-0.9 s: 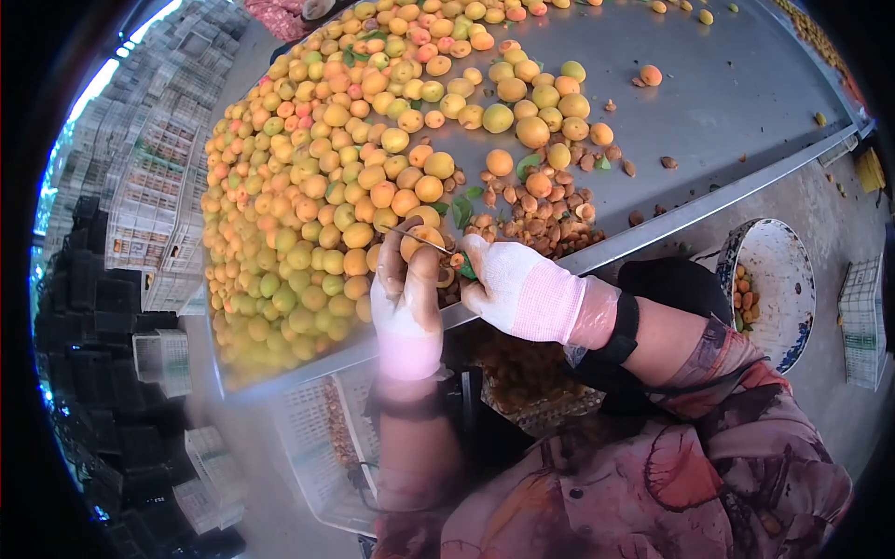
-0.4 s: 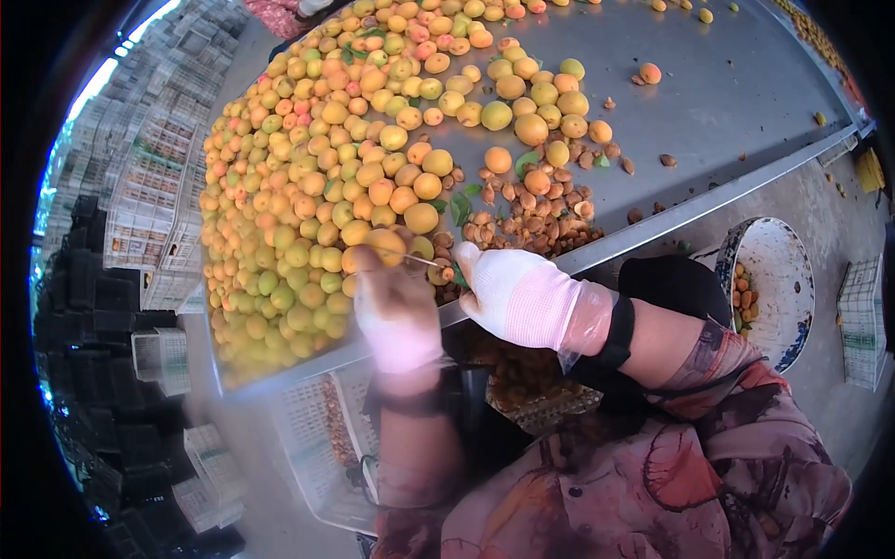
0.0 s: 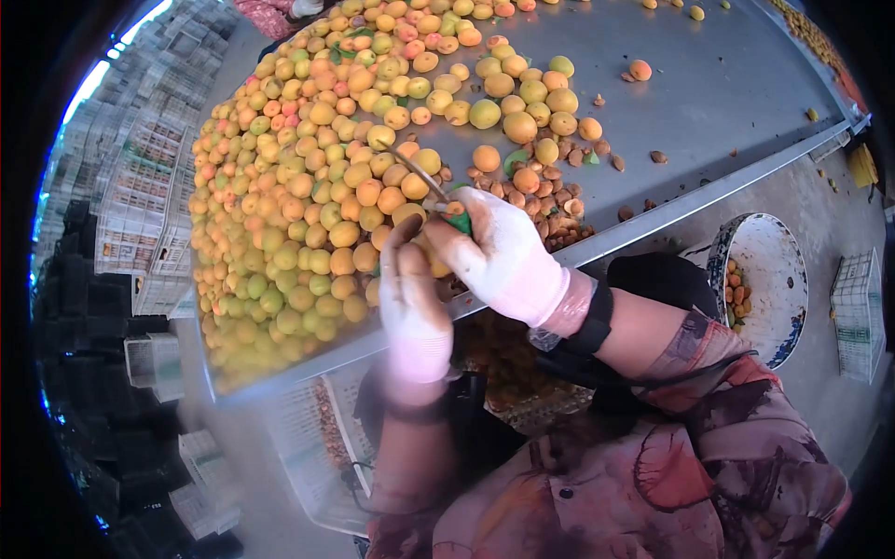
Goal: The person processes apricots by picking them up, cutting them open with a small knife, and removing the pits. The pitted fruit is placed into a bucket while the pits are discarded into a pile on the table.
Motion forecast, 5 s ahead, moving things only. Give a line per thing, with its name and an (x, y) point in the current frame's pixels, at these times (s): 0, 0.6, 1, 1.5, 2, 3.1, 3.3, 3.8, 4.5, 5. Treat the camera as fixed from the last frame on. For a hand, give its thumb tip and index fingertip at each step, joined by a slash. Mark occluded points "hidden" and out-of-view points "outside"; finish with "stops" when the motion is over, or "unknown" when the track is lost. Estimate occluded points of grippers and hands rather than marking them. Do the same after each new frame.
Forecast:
small curved knife with green handle: (445, 204) (445, 296) (465, 221) (493, 157) (503, 145) (439, 169) (431, 197) (411, 252) (424, 236) (424, 224)
yellow-orange apricot: (432, 256) (415, 273) (405, 284) (440, 303) (455, 282) hidden hidden hidden hidden hidden
yellow-orange apricot: (376, 291) (376, 291) (376, 291) (376, 291) (376, 291) (386, 289) (379, 280) (370, 256) (394, 249) (387, 240)
left hand: (415, 250)/(413, 220) (438, 269)/(439, 251) (358, 265)/(414, 263) (378, 267)/(449, 279) (390, 246)/(449, 243) (392, 293)/(370, 279) (392, 290)/(374, 271) (355, 261)/(368, 225) (382, 256)/(397, 221) (361, 249)/(397, 212)
right hand: (439, 234)/(449, 230) (437, 304)/(446, 277) (445, 253)/(445, 259) (460, 199)/(443, 208) (455, 196)/(452, 179) (422, 193)/(415, 190) (411, 225)/(413, 222) (426, 278)/(423, 250) (437, 263)/(436, 225) (439, 277)/(441, 291)

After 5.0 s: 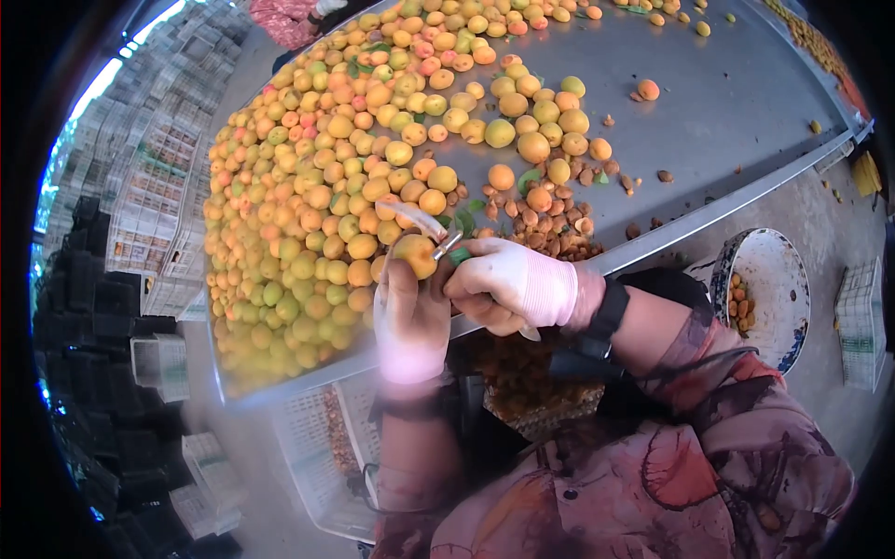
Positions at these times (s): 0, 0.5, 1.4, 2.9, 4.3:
small curved knife with green handle: (446, 242) (450, 256) (451, 267) (444, 279) (466, 306)
yellow-orange apricot: (413, 256) (417, 252) (416, 249) (405, 265) (424, 301)
left hand: (387, 264)/(419, 229) (405, 259)/(418, 230) (394, 254)/(416, 228) (387, 265)/(409, 250) (383, 279)/(430, 277)
right hand: (460, 291)/(461, 304) (463, 285)/(471, 258) (464, 298)/(472, 275) (465, 301)/(472, 279) (467, 324)/(462, 309)

